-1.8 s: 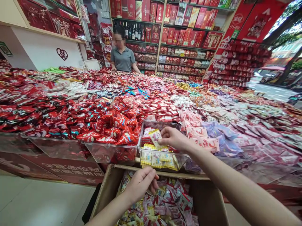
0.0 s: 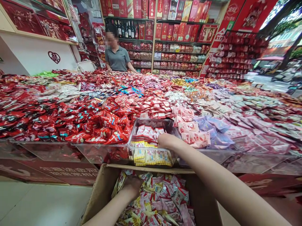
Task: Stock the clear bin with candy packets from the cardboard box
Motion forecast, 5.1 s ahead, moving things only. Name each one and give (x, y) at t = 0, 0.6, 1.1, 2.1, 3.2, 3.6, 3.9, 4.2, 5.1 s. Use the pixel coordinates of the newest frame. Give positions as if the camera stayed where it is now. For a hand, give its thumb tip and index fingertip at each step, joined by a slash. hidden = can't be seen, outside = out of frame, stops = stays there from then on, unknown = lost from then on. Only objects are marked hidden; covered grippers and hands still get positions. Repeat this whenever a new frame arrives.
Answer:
yellow candy packet: hidden (151, 201) (161, 189) (157, 147) hidden hidden hidden hidden hidden
yellow candy packet: hidden hidden hidden hidden hidden hidden (158, 200) (163, 196) (169, 184)
left hand: (138, 194)/(142, 188) (155, 185)/(152, 189) (165, 198)/(165, 187) (155, 209)/(158, 199) (142, 212)/(146, 212) (146, 204)/(148, 206) (155, 183)/(157, 183) (158, 185)/(159, 180) (156, 176)/(159, 189)
right hand: (159, 148)/(158, 143) (160, 156)/(161, 159) (163, 184)/(166, 186) (163, 148)/(155, 150) (153, 139)/(152, 140) (169, 188)/(163, 187) (167, 203)/(164, 189) (161, 206)/(166, 201) (172, 189)/(170, 183)

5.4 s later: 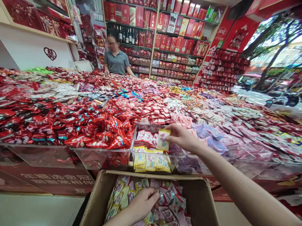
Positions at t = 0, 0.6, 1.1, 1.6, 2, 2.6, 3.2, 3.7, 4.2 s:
yellow candy packet: (163, 139) (149, 151) (148, 151) (149, 150) (150, 150) hidden hidden hidden hidden
pink and white candy packet: hidden hidden hidden hidden hidden hidden (160, 212) (164, 194) (164, 194)
left hand: (160, 194)/(158, 205) (158, 210)/(160, 207) (157, 218)/(159, 211) (157, 224)/(160, 218) outside/(159, 221) outside/(154, 216) (156, 211)/(156, 211) (167, 198)/(165, 192) (160, 186)/(172, 201)
right hand: (165, 139)/(164, 132) (154, 153)/(150, 149) (152, 152)/(151, 151) (154, 153)/(151, 149) (153, 159)/(150, 150) (150, 147)/(151, 145) (170, 197)/(170, 200) (166, 193)/(171, 197) (171, 187)/(172, 191)

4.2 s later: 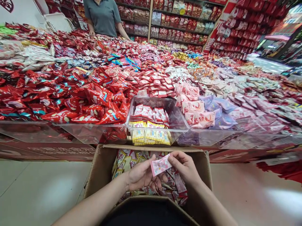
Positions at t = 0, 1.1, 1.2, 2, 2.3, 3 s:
pink and white candy packet: (161, 165) (168, 134) (157, 114) (150, 113) (153, 113) (153, 113)
left hand: (157, 158)/(169, 170) (154, 158)/(159, 163) (155, 161)/(158, 163) (158, 176)/(161, 171) (159, 178)/(161, 171) (163, 191)/(165, 180)
right hand: (168, 159)/(169, 162) (171, 140)/(166, 135) (161, 119)/(160, 116) (152, 121)/(153, 113) (158, 119)/(158, 111) (164, 111)/(162, 113)

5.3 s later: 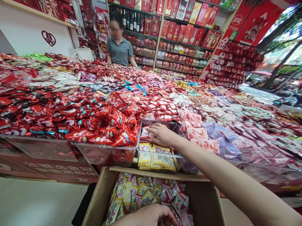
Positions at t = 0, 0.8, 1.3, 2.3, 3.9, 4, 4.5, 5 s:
yellow candy packet: hidden (161, 207) (176, 204) hidden hidden hidden hidden hidden
left hand: outside/(177, 224) (163, 210)/(161, 213) (178, 211)/(173, 209) (168, 223)/(171, 220) outside stops
right hand: (150, 140)/(145, 130) (184, 205)/(179, 201) (178, 202)/(175, 202) (174, 149)/(171, 149) unknown

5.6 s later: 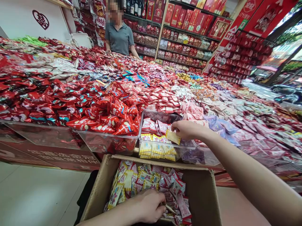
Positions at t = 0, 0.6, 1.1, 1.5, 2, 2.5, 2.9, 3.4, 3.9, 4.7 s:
yellow candy packet: (173, 137) (167, 172) (167, 174) (169, 179) (171, 183) (171, 181) (175, 186) (168, 196) (165, 188) (163, 190)
left hand: (165, 209)/(164, 208) (165, 181)/(184, 187) (167, 175)/(171, 171) (168, 179)/(171, 177) (170, 183)/(174, 182) (171, 184)/(173, 178) (173, 190)/(174, 189) (165, 179)/(164, 182) (171, 192)/(167, 180) (169, 193)/(162, 183)
right hand: (179, 133)/(173, 132) (191, 176)/(177, 166) (191, 171)/(183, 164) (172, 139)/(167, 133) (170, 144)/(167, 141) (173, 141)/(170, 142) (183, 168)/(178, 166) (175, 201)/(166, 181) (176, 135)/(175, 133) (176, 134)/(176, 134)

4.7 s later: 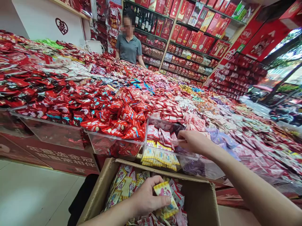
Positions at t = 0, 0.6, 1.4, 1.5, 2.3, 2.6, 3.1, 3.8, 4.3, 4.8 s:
yellow candy packet: (166, 199) (157, 205) (157, 199) (157, 199) (157, 194) (159, 196) (161, 184) (163, 205) (182, 141) hidden
red-edged white candy packet: (176, 142) (169, 174) (165, 164) (169, 166) (159, 130) (163, 134) hidden hidden hidden hidden
left hand: (173, 202)/(165, 192) (167, 181)/(171, 179) (164, 177)/(168, 179) (163, 176)/(166, 183) (167, 183)/(166, 191) (164, 187)/(166, 183) (161, 175)/(160, 167) (165, 180)/(166, 174) (158, 171)/(169, 184) (167, 183)/(174, 198)
right hand: (180, 142)/(180, 142) (182, 180)/(174, 178) (167, 172)/(169, 162) (175, 169)/(173, 167) (161, 132)/(162, 133) (164, 125)/(165, 128) (171, 187)/(170, 181) (166, 198)/(165, 185) (187, 135)/(183, 132) (177, 147)/(174, 147)

